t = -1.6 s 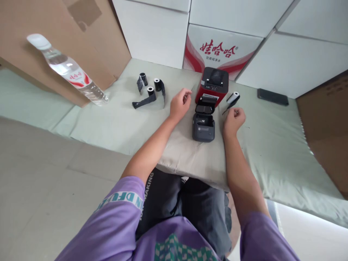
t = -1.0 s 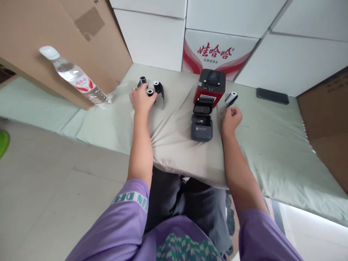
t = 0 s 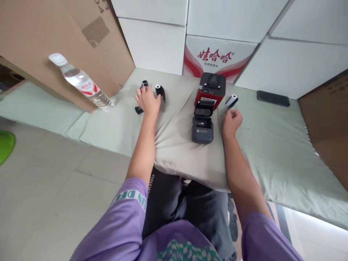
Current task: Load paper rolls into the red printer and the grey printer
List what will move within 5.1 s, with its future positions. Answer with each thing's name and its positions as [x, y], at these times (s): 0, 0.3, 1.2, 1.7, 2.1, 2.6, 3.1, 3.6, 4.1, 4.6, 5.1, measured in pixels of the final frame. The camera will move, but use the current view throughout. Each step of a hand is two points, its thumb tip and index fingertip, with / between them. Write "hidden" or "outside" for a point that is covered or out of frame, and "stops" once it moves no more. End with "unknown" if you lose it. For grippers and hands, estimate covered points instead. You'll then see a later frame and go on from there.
black paper roll: [159, 91] [160, 90] [204, 120] [205, 121] [204, 121] [205, 123] [203, 127] hidden hidden hidden hidden
left hand: [164, 96]/[155, 87] [164, 88]/[157, 89] [207, 123]/[207, 117] [206, 124]/[206, 119] [207, 125]/[205, 121] [205, 120]/[204, 124] [188, 111]/[188, 116] [201, 124]/[203, 115] [202, 126]/[206, 115] [196, 131]/[207, 115] [204, 120]/[206, 115]
right hand: [228, 112]/[227, 114] [228, 112]/[226, 114] [226, 112]/[224, 113] [226, 109]/[224, 114] [224, 110]/[223, 114] [222, 106]/[218, 111] [216, 107]/[210, 112] [206, 119]/[205, 114] [205, 126]/[201, 115] [209, 117]/[204, 116] [209, 116]/[204, 115]

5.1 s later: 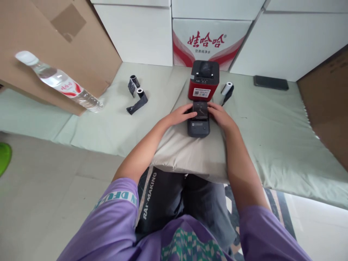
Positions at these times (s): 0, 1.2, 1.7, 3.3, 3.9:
grey portable printer: [199, 123] [243, 95] [249, 90] [249, 92] [248, 98]
left hand: [198, 113]/[201, 107] [193, 106]/[197, 108] [193, 105]/[197, 110] [189, 98]/[190, 97] [194, 99]/[189, 84]
right hand: [204, 108]/[199, 107] [227, 103]/[260, 92] [237, 97]/[269, 87] [236, 97]/[259, 82] [199, 97]/[219, 80]

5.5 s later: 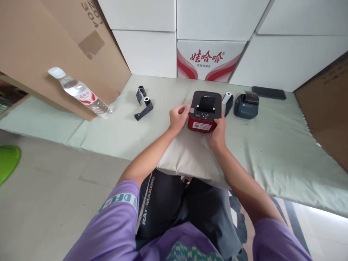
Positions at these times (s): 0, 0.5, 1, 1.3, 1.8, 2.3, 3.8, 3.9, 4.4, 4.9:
left hand: [192, 102]/[186, 116] [192, 104]/[194, 99] [192, 108]/[192, 95] [194, 109]/[194, 94] [191, 107]/[193, 95] [192, 110]/[191, 93] [213, 89]/[211, 97] [208, 87]/[206, 101] [216, 104]/[212, 107] [205, 110]/[209, 109]
right hand: [214, 119]/[212, 108] [228, 109]/[220, 106] [228, 110]/[223, 109] [228, 109]/[223, 109] [227, 109]/[223, 109] [226, 108]/[221, 110] stops

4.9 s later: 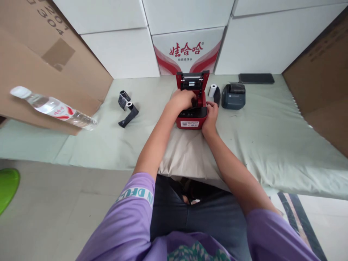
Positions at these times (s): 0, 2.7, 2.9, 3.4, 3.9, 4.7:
black paper roll with long tail: [132, 109] [129, 95] [141, 97] [152, 73] [189, 83] [194, 94]
black paper roll with white end: [194, 103] [151, 94] stops
left hand: [191, 107]/[195, 105] [127, 76]/[141, 83] [148, 84]/[149, 88] [159, 68]/[156, 70] [187, 93]/[188, 83] [196, 102]/[190, 96]

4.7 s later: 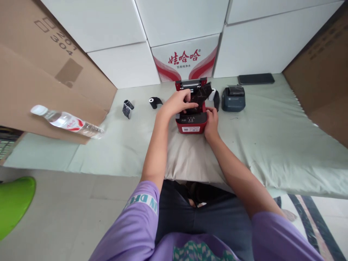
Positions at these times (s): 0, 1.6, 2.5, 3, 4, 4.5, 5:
black paper roll with long tail: [193, 101] [190, 107] [191, 113] [194, 114] [192, 115] stops
left hand: [196, 107]/[190, 102] [190, 109]/[190, 104] [188, 107]/[193, 103] [199, 126]/[202, 119] [193, 129]/[198, 124] [190, 127]/[197, 125] [190, 129]/[198, 125]
right hand: [207, 109]/[205, 110] [207, 108]/[205, 110] [207, 107]/[205, 109] [209, 107]/[207, 108] [207, 108]/[206, 109] [210, 95]/[209, 87] [191, 81]/[189, 88]

